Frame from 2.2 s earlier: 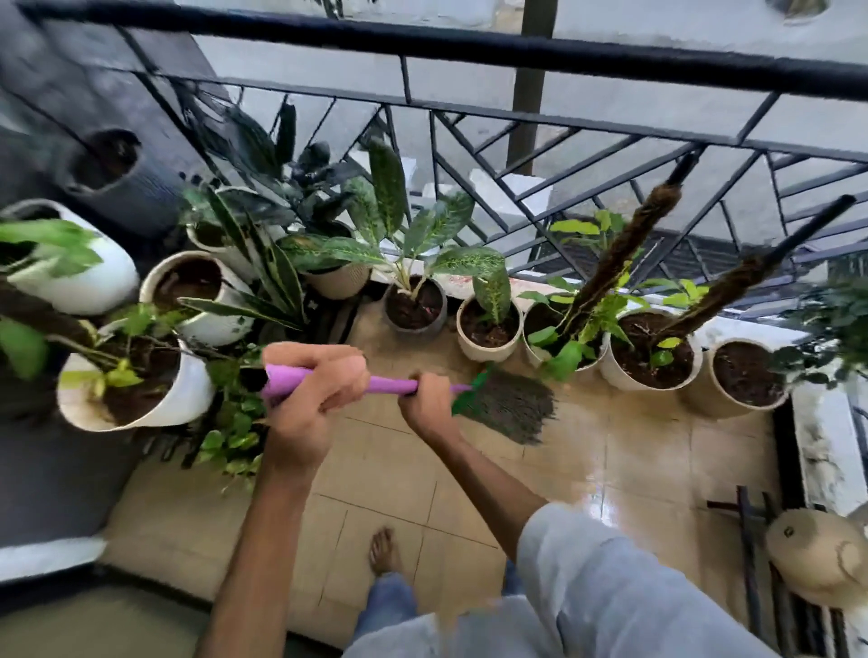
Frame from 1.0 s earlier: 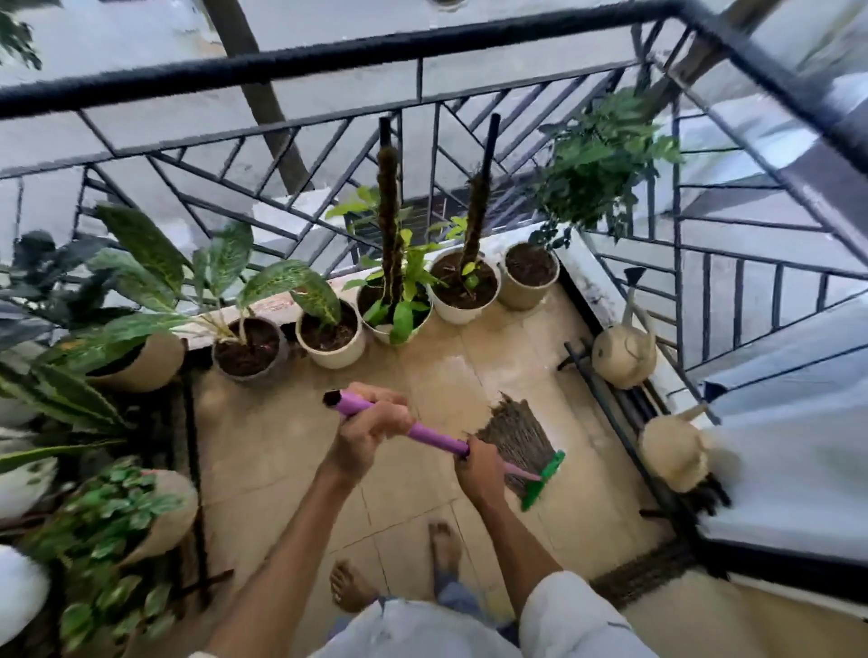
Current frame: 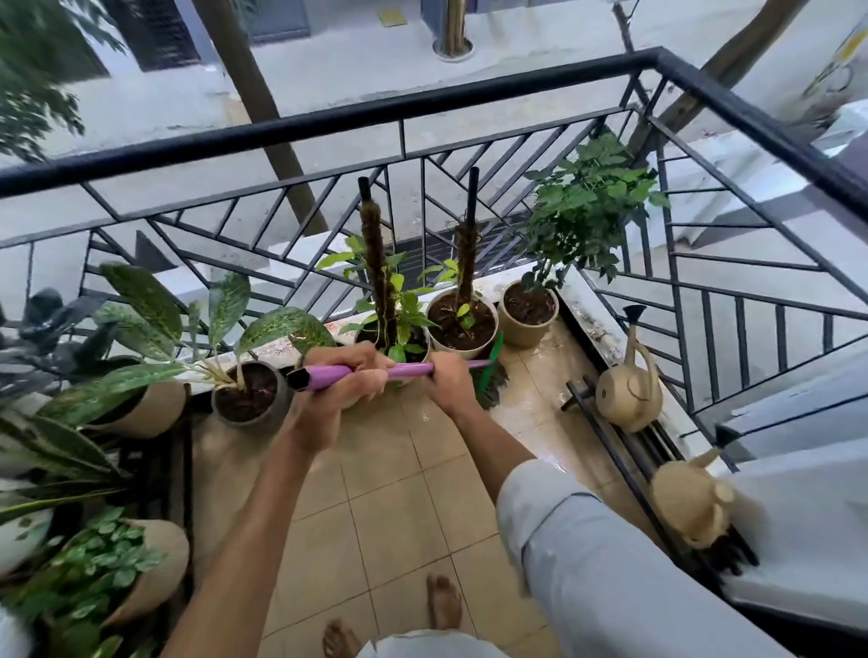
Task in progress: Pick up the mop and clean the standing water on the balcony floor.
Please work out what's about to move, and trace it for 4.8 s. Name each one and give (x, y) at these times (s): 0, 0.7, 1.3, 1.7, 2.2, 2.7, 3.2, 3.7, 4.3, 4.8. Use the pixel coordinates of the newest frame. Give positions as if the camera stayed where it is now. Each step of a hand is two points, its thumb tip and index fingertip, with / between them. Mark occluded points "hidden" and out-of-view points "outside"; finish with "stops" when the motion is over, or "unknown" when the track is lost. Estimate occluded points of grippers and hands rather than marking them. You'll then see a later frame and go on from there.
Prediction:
string mop with purple handle: (423, 369) (536, 517) (451, 450) (371, 399) (402, 535) (287, 546) (183, 380) (236, 443) (179, 473) (105, 341)
left hand: (381, 369)/(364, 395) (478, 460)/(469, 487) (407, 435)/(391, 466) (301, 373)/(325, 379) (309, 470)/(329, 485) (165, 493)/(192, 503) (39, 345)/(66, 351) (131, 378)/(158, 384) (74, 398)/(83, 408) outside
right hand: (431, 371)/(436, 374) (544, 520)/(546, 520) (467, 451)/(470, 450) (387, 390)/(398, 390) (429, 536)/(436, 536) (350, 544)/(359, 539) (244, 384)/(255, 383) (287, 459)/(299, 454) (249, 500)/(257, 497) (200, 359)/(204, 366)

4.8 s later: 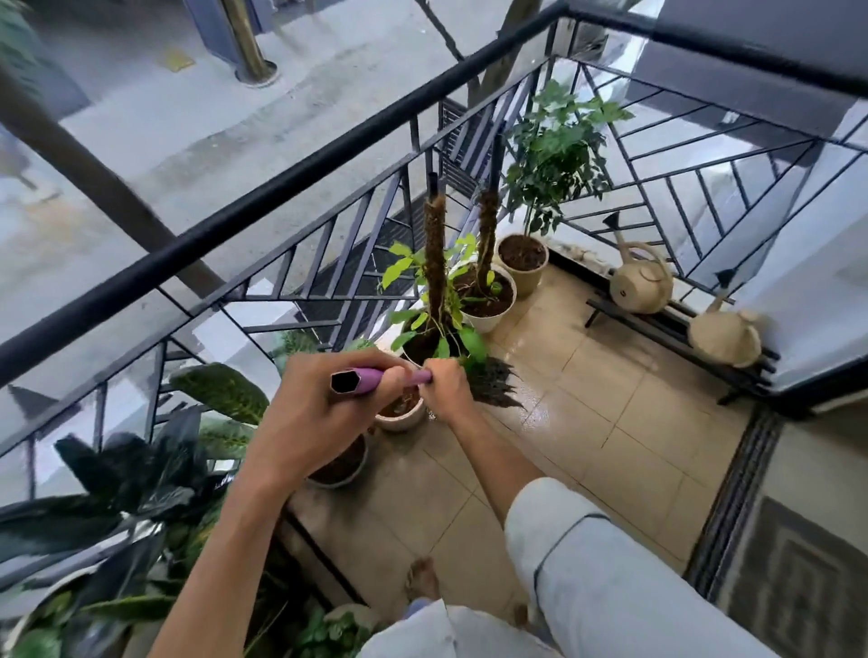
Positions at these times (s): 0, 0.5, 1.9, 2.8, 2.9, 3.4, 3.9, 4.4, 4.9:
string mop with purple handle: (420, 376) (596, 425) (589, 209) (630, 239) (630, 265) (619, 456) (582, 552) (602, 306) (616, 252)
left hand: (406, 373)/(426, 371) (587, 401)/(585, 404) (587, 182)/(597, 182) (639, 214)/(666, 230) (654, 229)/(678, 250) (742, 441)/(789, 488) (686, 537)/(744, 585) (619, 287)/(633, 304) (617, 242)/(640, 242)
right hand: (432, 379)/(432, 386) (589, 431)/(582, 431) (576, 231)/(574, 238) (605, 270)/(604, 274) (601, 294)/(598, 296) (555, 481)/(549, 477) (524, 563)/(512, 557) (582, 321)/(576, 321) (598, 273)/(599, 274)

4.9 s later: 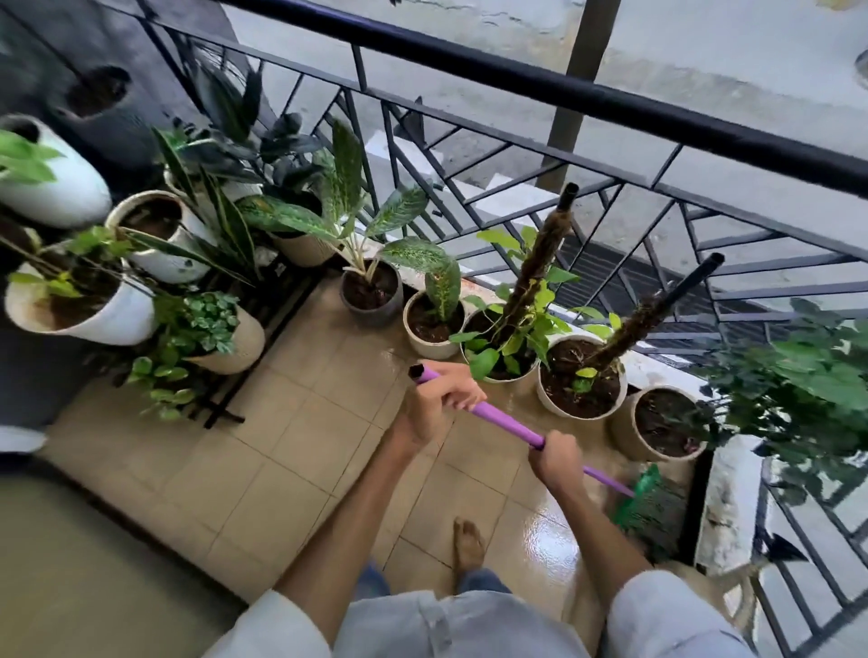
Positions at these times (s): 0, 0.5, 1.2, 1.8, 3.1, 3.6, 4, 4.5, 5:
string mop with purple handle: (529, 437) (209, 380) (91, 412) (443, 523) (124, 563) (355, 615) (311, 630) outside outside
left hand: (470, 388)/(456, 406) (49, 343)/outside outside (354, 499)/(364, 526) outside (217, 597)/(223, 593) (145, 610)/(153, 625) outside outside
right hand: (539, 448)/(547, 456) (253, 384)/(264, 387) (170, 408)/(188, 404) (477, 514)/(487, 509) (192, 516)/(202, 491) (403, 583)/(417, 571) (365, 605)/(382, 585) (94, 538)/(121, 528) (66, 516)/(89, 505)

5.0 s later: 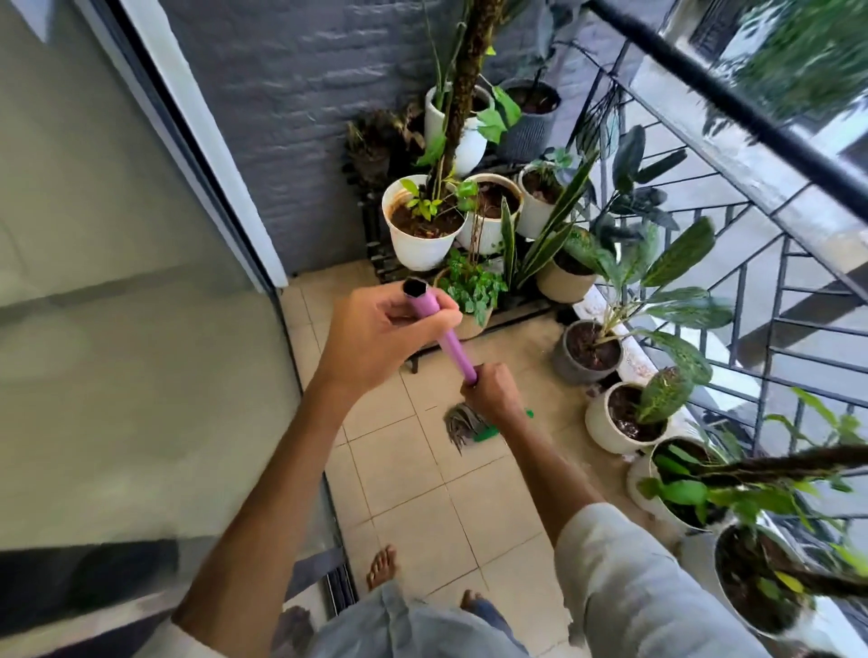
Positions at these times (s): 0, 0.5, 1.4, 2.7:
string mop with purple handle: (468, 372) (600, 458) (511, 317) (275, 172)
left hand: (452, 315)/(455, 313) (582, 388)/(577, 389) (481, 256)/(478, 253) (239, 60)/(235, 56)
right hand: (472, 383)/(475, 385) (601, 481)/(602, 483) (507, 339)/(506, 339) (289, 213)/(292, 218)

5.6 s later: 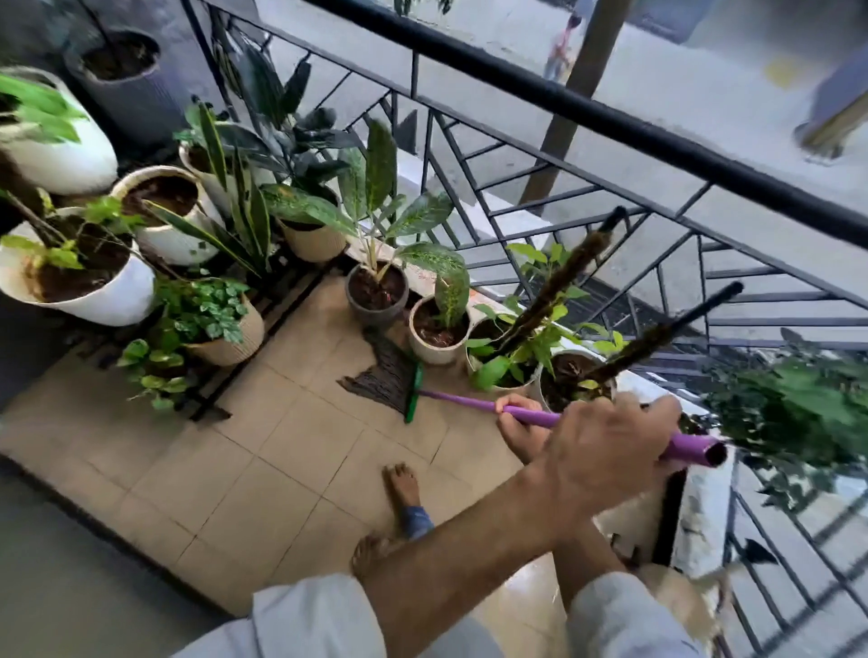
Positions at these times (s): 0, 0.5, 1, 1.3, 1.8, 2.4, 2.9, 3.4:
string mop with purple handle: (540, 418) (771, 586) (750, 573) (629, 523) (251, 492) outside outside outside
left hand: (663, 471)/(629, 440) outside (768, 545)/(760, 568) (594, 471)/(579, 490) (85, 488)/(94, 498) outside outside outside

